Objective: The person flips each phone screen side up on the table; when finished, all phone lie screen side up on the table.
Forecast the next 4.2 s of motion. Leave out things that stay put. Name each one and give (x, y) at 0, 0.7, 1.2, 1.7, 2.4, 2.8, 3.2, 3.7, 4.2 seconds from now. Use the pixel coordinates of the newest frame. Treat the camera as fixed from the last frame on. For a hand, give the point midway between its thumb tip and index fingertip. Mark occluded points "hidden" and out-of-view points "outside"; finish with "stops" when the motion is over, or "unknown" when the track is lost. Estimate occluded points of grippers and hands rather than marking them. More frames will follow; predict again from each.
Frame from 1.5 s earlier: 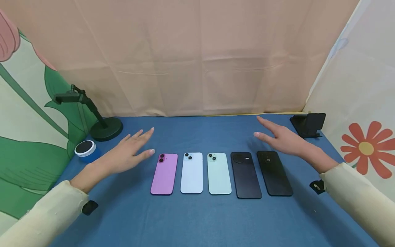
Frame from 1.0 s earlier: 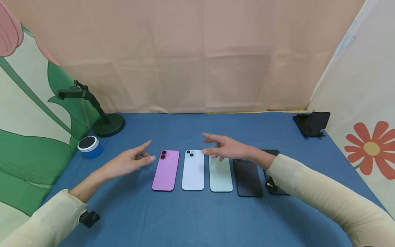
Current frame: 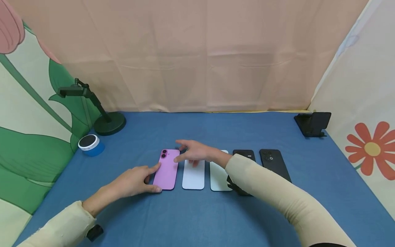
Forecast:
left hand: (159, 177) (159, 177) (159, 177) (159, 176) (159, 177) (159, 178) (167, 180) (172, 180) (170, 178)

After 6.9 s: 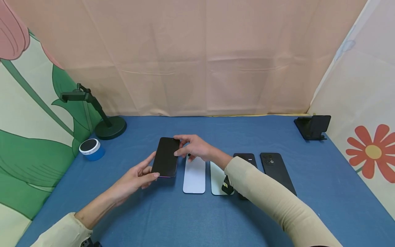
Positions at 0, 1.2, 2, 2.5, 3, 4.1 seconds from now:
pink phone: (165, 157) (165, 171) stops
left hand: (156, 162) (156, 174) (158, 180) (158, 181) (157, 181) (168, 177)
right hand: (171, 145) (170, 159) (171, 160) (171, 160) (171, 160) (176, 154)

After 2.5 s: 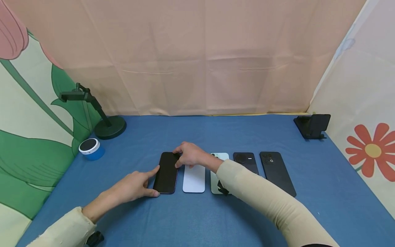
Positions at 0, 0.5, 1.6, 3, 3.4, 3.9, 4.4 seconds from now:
left hand: (158, 180) (157, 181) (167, 176) (187, 180) stops
right hand: (171, 160) (171, 159) (176, 154) (195, 151) (194, 151) (194, 153) (196, 156)

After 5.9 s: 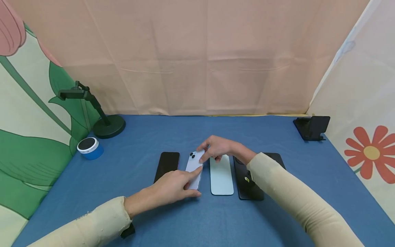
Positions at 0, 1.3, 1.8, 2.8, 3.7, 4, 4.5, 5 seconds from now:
pale blue phone: (194, 171) (189, 165) (188, 161) (192, 157) (194, 164) (193, 167) (193, 169) (194, 170)
left hand: (199, 182) (183, 166) (177, 162) (182, 159) (185, 167) (185, 170) (184, 173) (185, 174)
right hand: (195, 157) (199, 145) (200, 145) (196, 145) (196, 153) (196, 155) stops

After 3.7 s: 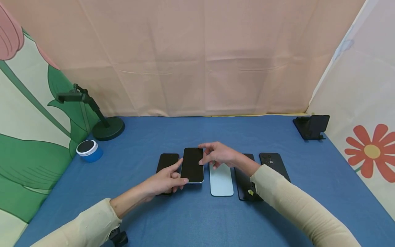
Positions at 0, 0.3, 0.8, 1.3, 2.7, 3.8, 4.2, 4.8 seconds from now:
pale blue phone: (193, 165) (192, 168) (192, 170) (193, 172) stops
left hand: (184, 168) (184, 171) (183, 174) (184, 175) (187, 184) (192, 178) (209, 176) (214, 184)
right hand: (195, 154) (195, 156) (194, 157) (195, 158) (195, 157) (199, 153) (216, 151) (220, 154)

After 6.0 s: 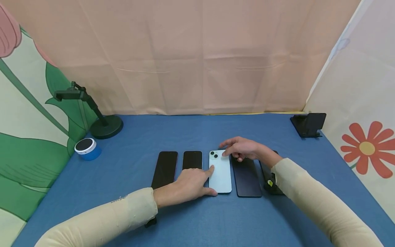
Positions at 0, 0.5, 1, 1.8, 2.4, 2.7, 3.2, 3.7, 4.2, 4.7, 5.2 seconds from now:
mint green phone: (220, 172) (220, 172) (220, 171) (220, 171) (220, 169) (220, 169) (219, 168) (212, 165) (213, 164) (215, 158) (219, 159)
left hand: (213, 180) (213, 181) (213, 181) (225, 180) (229, 179) (227, 180) (223, 177) (206, 165) (202, 164) (204, 160) (209, 161)
right hand: (218, 151) (220, 154) (221, 156) (221, 156) (219, 156) (219, 155) (222, 144) (228, 139) (224, 144) (221, 144) (221, 146)

